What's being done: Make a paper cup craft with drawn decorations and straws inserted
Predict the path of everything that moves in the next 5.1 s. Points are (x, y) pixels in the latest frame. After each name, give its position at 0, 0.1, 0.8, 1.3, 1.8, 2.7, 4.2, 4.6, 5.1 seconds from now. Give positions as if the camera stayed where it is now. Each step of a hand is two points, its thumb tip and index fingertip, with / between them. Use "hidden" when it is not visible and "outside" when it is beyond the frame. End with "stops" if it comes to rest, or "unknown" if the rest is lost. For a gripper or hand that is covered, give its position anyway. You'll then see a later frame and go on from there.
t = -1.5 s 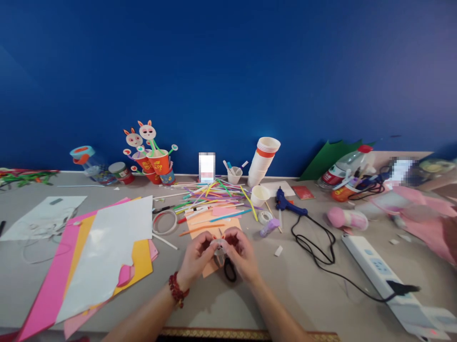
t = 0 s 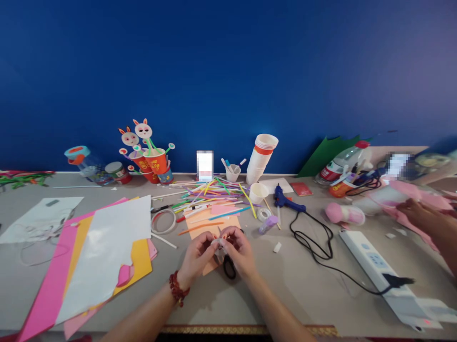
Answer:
white paper bunny face cutout: (219, 247) (219, 246) (218, 243) (215, 241) (217, 237) (225, 228) (229, 228) (223, 225) (231, 203)
left hand: (218, 242)/(215, 248) (218, 242)/(215, 248) (214, 239)/(212, 242) (213, 238)/(211, 242) (213, 239)/(210, 244) (198, 227)/(195, 226) (209, 235)/(208, 233) (217, 226)/(214, 230) (224, 206)/(225, 208)
right hand: (223, 239)/(224, 240) (223, 239)/(224, 240) (220, 241)/(223, 244) (221, 241)/(224, 244) (225, 237)/(228, 242) (230, 232)/(234, 239) (235, 229)/(236, 238) (236, 232)/(233, 235) (242, 253)/(241, 261)

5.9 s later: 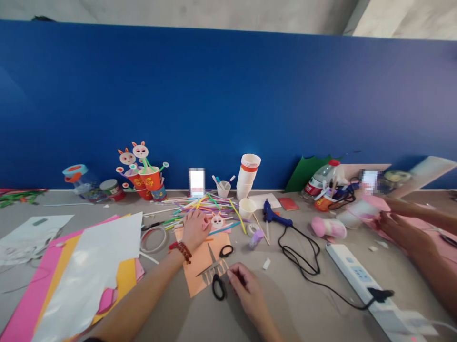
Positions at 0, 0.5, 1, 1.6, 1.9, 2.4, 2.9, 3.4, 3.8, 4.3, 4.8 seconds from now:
white paper cup with green print: (251, 161) (251, 161) (248, 160) (248, 160) (256, 139) (209, 244) (189, 258) (186, 252) (184, 251) (176, 246) (178, 246)
left hand: (209, 223)/(208, 224) (191, 251)/(193, 254) (191, 253)/(194, 255) (190, 253)/(195, 252) (190, 252)/(195, 250) (206, 274)/(198, 231) (195, 269)/(193, 242) (177, 231)/(193, 238) (180, 234)/(190, 237) (172, 231)/(180, 231) (178, 231)/(186, 233)
right hand: (228, 270)/(229, 280) (272, 218)/(270, 223) (252, 163)/(252, 166) (251, 163)/(255, 165) (262, 144)/(263, 147) (227, 242)/(227, 250) (210, 266)/(209, 275) (219, 278)/(216, 258) (228, 269)/(217, 260) (229, 268)/(219, 265) (227, 267)/(222, 267)

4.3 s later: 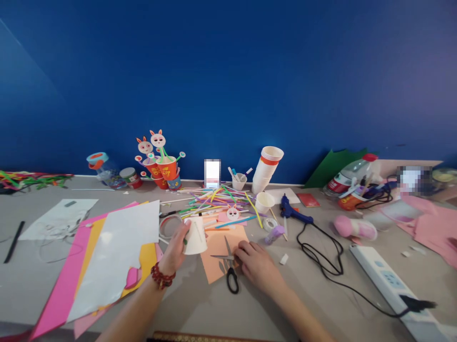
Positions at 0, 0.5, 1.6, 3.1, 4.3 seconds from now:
white paper cup with green print: (195, 236) (195, 235) (219, 259) (209, 233) (208, 229)
black-handled scissors: (232, 259) (235, 264) (248, 255) (253, 289) (241, 266)
left hand: (191, 222)/(197, 222) (195, 222)/(202, 224) (222, 278)/(226, 242) (200, 221)/(209, 219) (203, 222)/(215, 221)
right hand: (246, 261)/(235, 257) (244, 260)/(240, 259) (242, 256)/(236, 256) (231, 273)/(224, 265) (224, 252)/(219, 252)

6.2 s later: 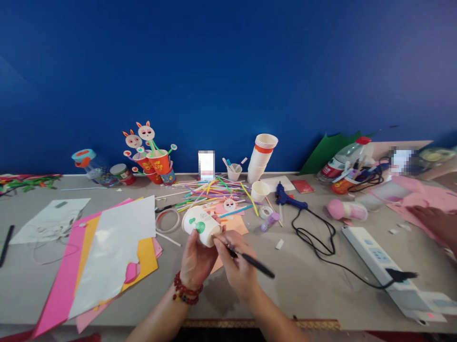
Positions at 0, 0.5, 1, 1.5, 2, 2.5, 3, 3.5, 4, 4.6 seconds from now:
white paper cup with green print: (201, 225) (202, 227) (202, 228) (207, 227) (208, 228) (207, 228) (209, 226) (212, 229) stops
black-handled scissors: (241, 255) (238, 263) (239, 260) (234, 264) (238, 268) (241, 261) (237, 265) (238, 262) (239, 267) (240, 272)
left hand: (197, 225)/(205, 214) (199, 226)/(208, 213) (199, 230)/(208, 214) (201, 220)/(214, 218) (203, 223)/(214, 212) (202, 226)/(211, 211) (204, 223)/(216, 217) (207, 220)/(218, 221) (209, 223)/(216, 213) (207, 224)/(216, 214)
right hand: (220, 241)/(215, 243) (218, 247)/(214, 251) (220, 244)/(216, 248) (220, 241)/(215, 245) (222, 246)/(219, 252) (224, 245)/(220, 251) (221, 244)/(217, 244) (223, 244)/(218, 248) (224, 245)/(220, 250) (224, 249)/(220, 251)

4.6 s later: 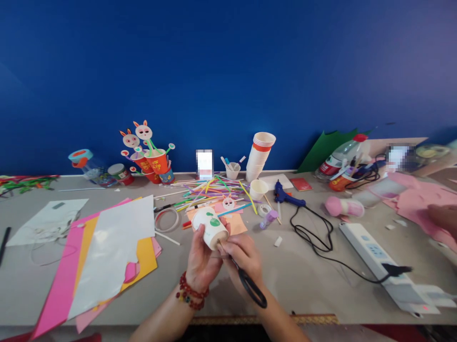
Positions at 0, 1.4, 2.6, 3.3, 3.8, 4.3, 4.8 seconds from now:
black-handled scissors: (239, 269) (247, 249) (239, 263) (238, 269) (238, 268) (235, 272) (246, 266)
left hand: (206, 223)/(214, 212) (207, 224)/(214, 211) (209, 221)/(222, 222) (212, 222)/(225, 227) (214, 222)/(227, 227) (215, 223)/(225, 231) (210, 219)/(225, 223)
right hand: (223, 247)/(219, 249) (226, 238)/(225, 243) (223, 244)/(219, 250) (223, 247)/(218, 253) (225, 250)/(221, 255) (221, 253)/(218, 257) (229, 252)/(226, 256)

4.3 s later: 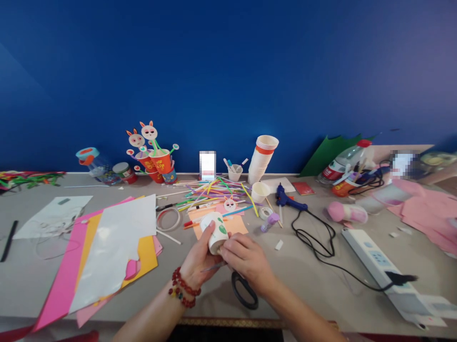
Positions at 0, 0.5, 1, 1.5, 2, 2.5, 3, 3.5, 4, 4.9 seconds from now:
white paper cup with green print: (216, 233) (217, 233) (214, 232) (213, 232) (212, 236) (214, 241) (215, 247) (214, 254) (213, 255) (203, 261)
black-handled scissors: (235, 273) (246, 268) (249, 262) (263, 249) (256, 244) (253, 241) (242, 231) (249, 240) (249, 253) (244, 264)
left hand: (216, 223)/(226, 232) (211, 219)/(226, 224) (209, 221)/(224, 225) (207, 224)/(219, 226) (208, 227)/(221, 226) (211, 236)/(209, 213) (218, 247)/(216, 233) (210, 240)/(209, 243) (211, 240)/(210, 243) (209, 246)/(212, 246)
right hand: (222, 253)/(219, 257) (230, 253)/(226, 256) (232, 255)/(230, 259) (245, 246)/(246, 257) (240, 237)/(242, 245) (236, 236)/(237, 243) (227, 233)/(231, 240) (232, 238)/(232, 241) (229, 248)/(222, 243) (228, 255)/(223, 262)

